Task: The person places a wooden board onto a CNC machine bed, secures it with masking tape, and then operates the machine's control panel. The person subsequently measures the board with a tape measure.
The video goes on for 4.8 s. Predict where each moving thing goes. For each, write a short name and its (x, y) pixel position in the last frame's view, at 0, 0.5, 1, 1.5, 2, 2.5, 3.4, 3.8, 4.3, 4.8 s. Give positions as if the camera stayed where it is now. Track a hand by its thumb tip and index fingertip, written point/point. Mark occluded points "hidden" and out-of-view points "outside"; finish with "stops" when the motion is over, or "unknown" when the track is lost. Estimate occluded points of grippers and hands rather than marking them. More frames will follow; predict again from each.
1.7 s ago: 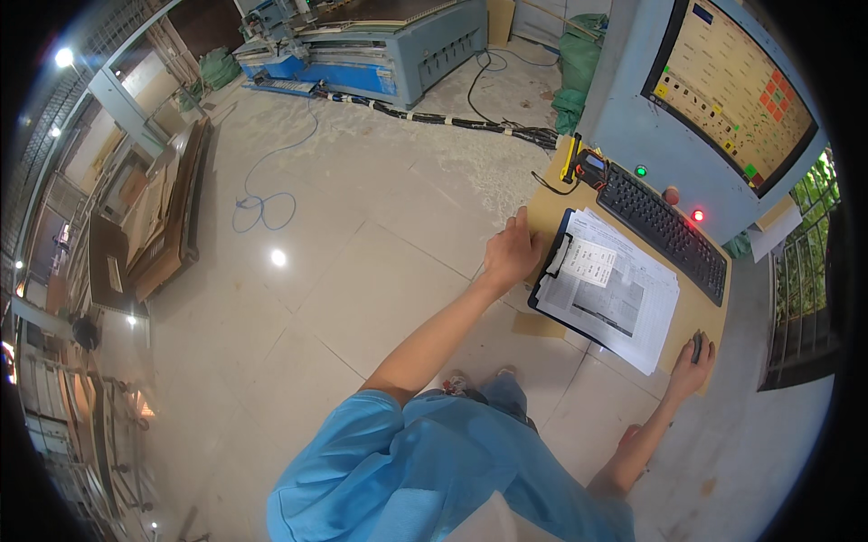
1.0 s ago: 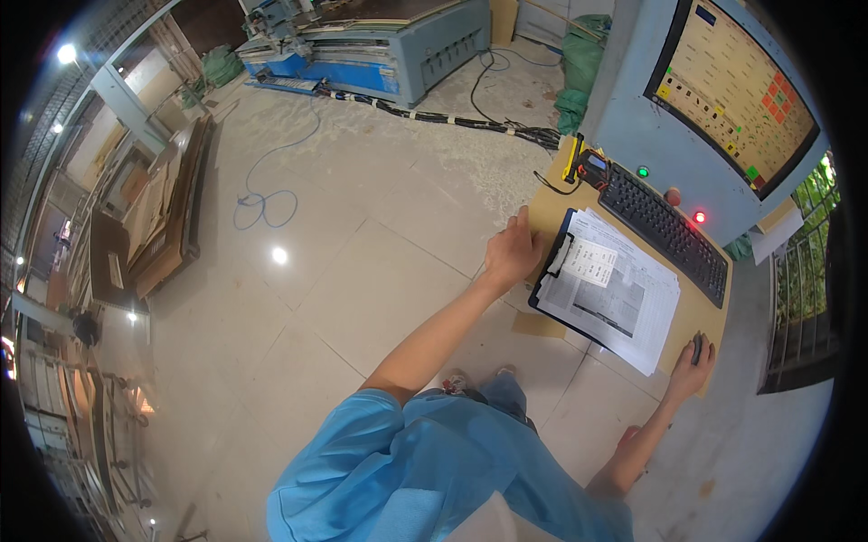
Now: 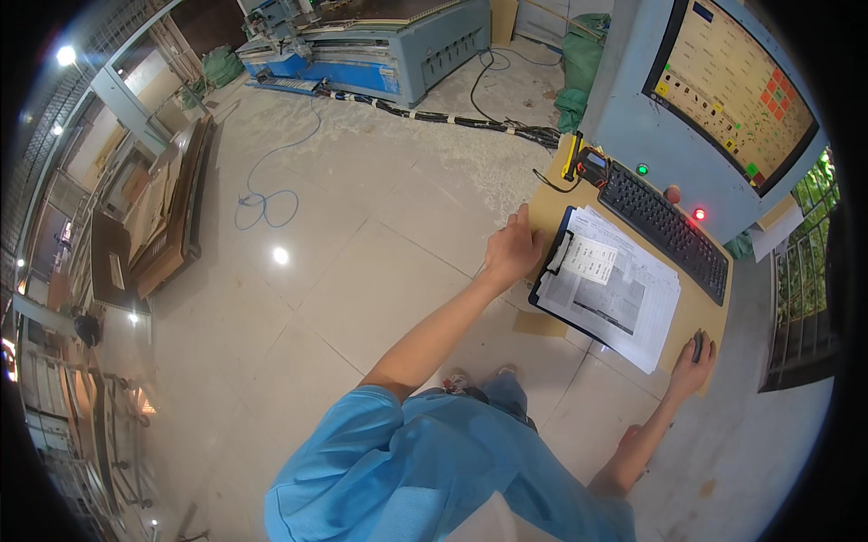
black and orange tape measure: (593, 167) (593, 167) (593, 167) (593, 167) (593, 167) (593, 167) (593, 167) (593, 167) (589, 170) (593, 129)

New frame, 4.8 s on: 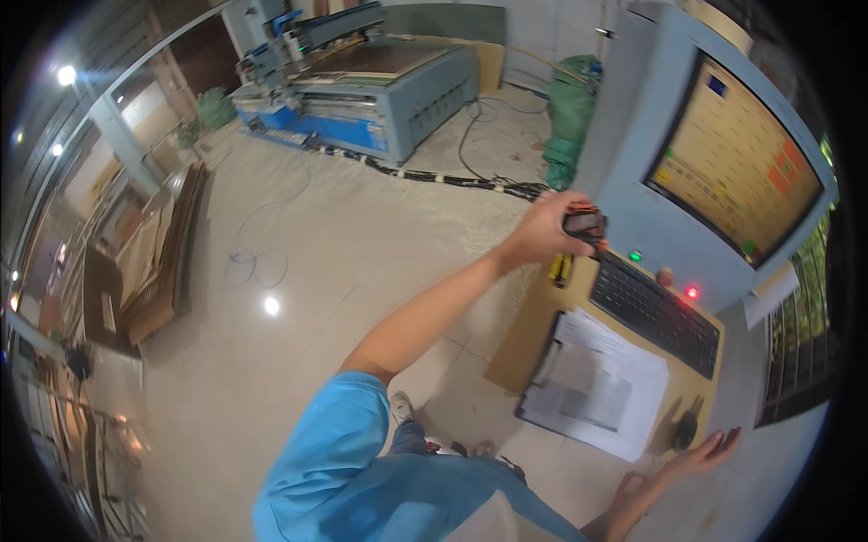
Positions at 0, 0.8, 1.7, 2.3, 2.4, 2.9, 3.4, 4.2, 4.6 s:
black and orange tape measure: (585, 225) (339, 238) (267, 293) (274, 181) (275, 182) (270, 178) (275, 162) (267, 165) (274, 148)
left hand: (583, 256)/(586, 205) (332, 229)/(355, 231) (271, 287)/(274, 291) (276, 179)/(276, 181) (277, 180)/(276, 183) (271, 178)/(271, 177) (276, 160)/(274, 163) (269, 164)/(268, 166) (275, 148)/(275, 148)
right hand: (720, 433)/(738, 427) (329, 247)/(343, 220) (355, 227)/(366, 233) (347, 175)/(349, 184) (351, 170)/(353, 179) (353, 153)/(354, 158) (336, 149)/(338, 154) (327, 143)/(332, 148) (341, 139)/(342, 144)

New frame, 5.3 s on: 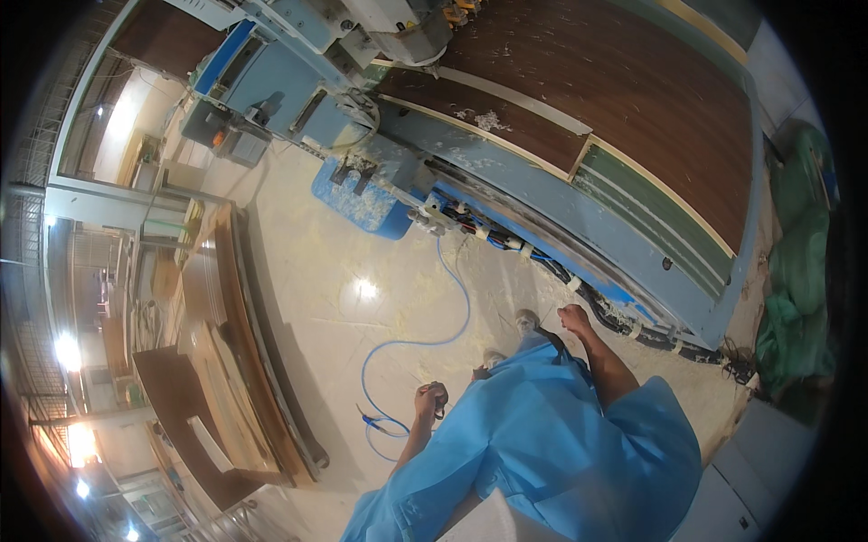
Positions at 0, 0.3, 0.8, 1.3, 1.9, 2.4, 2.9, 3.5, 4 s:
black and orange tape measure: (438, 394) (440, 393) (440, 389) (404, 350) (391, 284) (460, 213) (495, 193) (588, 124) (584, 160)
left hand: (439, 390)/(437, 388) (442, 389)/(439, 386) (441, 383)/(440, 389) (405, 347)/(399, 343) (395, 281)/(393, 277) (452, 201)/(451, 199) (481, 198)/(481, 196) (383, 177)/(386, 177) (470, 147)/(466, 151)
right hand: (557, 311)/(560, 320) (554, 303)/(557, 308) (536, 208)/(544, 191) (436, 189)/(428, 171) (436, 158)/(433, 146) (455, 197)/(447, 216) (484, 195)/(482, 193) (577, 132)/(578, 131) (571, 155)/(580, 157)

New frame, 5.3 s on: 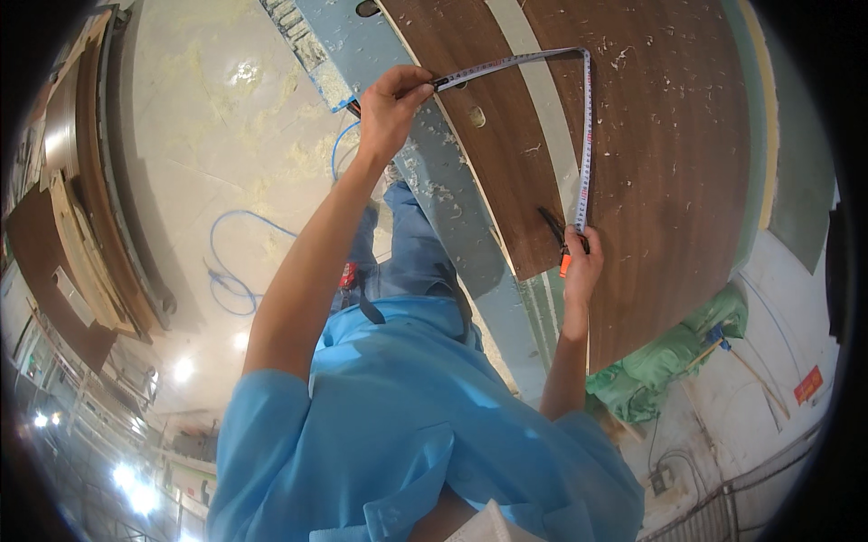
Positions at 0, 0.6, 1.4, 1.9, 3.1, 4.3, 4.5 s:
black and orange tape measure: (574, 251) (573, 250) (575, 264) (574, 266) (586, 277) stops
left hand: (427, 87)/(427, 77) (428, 92)/(427, 82) (449, 115)/(445, 106) (448, 117)/(450, 106) (444, 116)/(446, 105) stops
right hand: (569, 228)/(570, 234) (569, 229)/(571, 232) (571, 244)/(576, 250) (570, 248)/(576, 254) (582, 262)/(587, 263) stops

